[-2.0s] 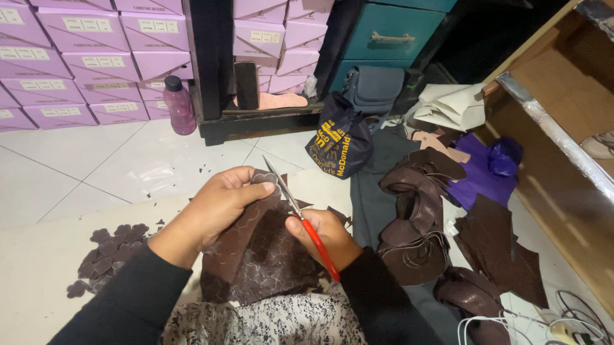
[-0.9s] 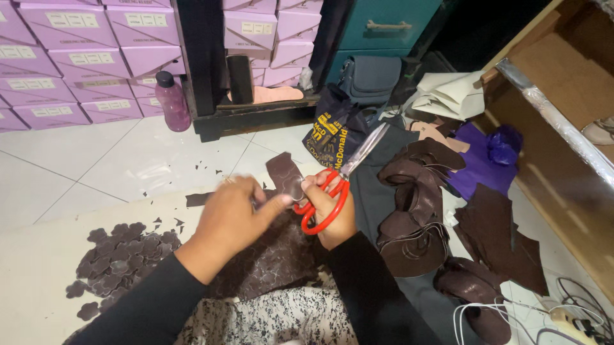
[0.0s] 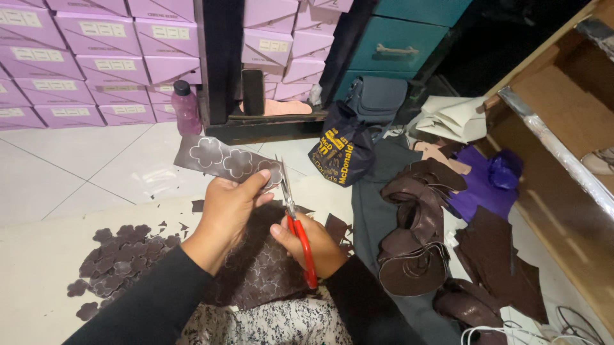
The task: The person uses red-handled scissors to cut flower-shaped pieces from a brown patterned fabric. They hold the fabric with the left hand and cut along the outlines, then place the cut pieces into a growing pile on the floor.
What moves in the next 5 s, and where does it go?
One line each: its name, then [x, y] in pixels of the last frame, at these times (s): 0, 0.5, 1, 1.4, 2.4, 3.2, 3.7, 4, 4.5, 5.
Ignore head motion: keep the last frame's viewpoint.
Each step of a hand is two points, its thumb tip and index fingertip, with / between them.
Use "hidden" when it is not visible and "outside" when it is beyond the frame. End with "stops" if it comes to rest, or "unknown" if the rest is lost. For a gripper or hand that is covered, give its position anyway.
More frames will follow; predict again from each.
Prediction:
brown fabric strip with flower outlines: [228, 163] [229, 160] [227, 159] [228, 153] [231, 155] [238, 173] [230, 164] [229, 158] stops
right hand: [273, 228]/[287, 239] [282, 218]/[285, 234] [287, 217]/[291, 237] [287, 219]/[291, 236] [289, 221]/[291, 234] [286, 215]/[275, 222] [288, 216]/[285, 232] [288, 217]/[291, 234] stops

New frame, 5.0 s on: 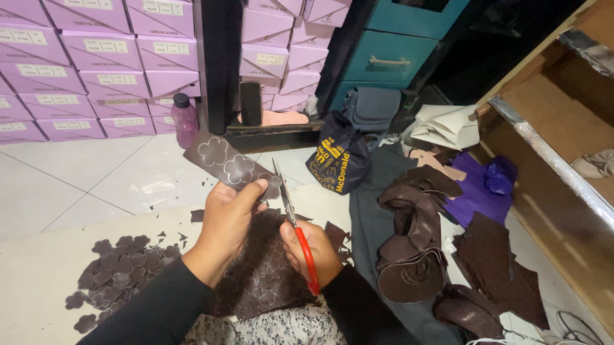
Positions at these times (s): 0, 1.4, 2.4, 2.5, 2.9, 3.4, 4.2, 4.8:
red-handled scissors: [293, 221] [294, 226] [292, 230] [293, 230] [293, 227] [295, 224] [287, 208] [290, 204]
brown fabric strip with flower outlines: [231, 166] [248, 156] [259, 161] [272, 168] [278, 168] [264, 167] [245, 141] [263, 145]
left hand: [261, 182]/[260, 175] [270, 190]/[267, 166] [259, 197]/[243, 143] [260, 193]/[238, 143] [265, 194]/[254, 164] [269, 191]/[276, 185] [263, 174]/[262, 165] [264, 170]/[265, 168]
right hand: [286, 225]/[290, 244] [286, 230]/[291, 249] [282, 239]/[293, 254] [285, 238]/[293, 254] [285, 235]/[288, 248] [288, 230]/[292, 244] [278, 211]/[286, 231] [280, 209]/[285, 228]

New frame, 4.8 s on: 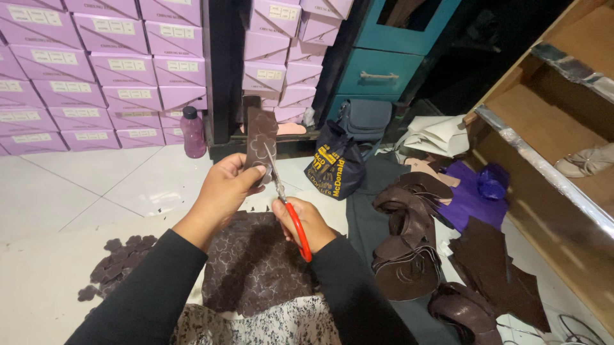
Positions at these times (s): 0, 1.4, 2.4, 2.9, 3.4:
brown fabric strip with flower outlines: [261, 146] [261, 151] [275, 143] [273, 159] [269, 159]

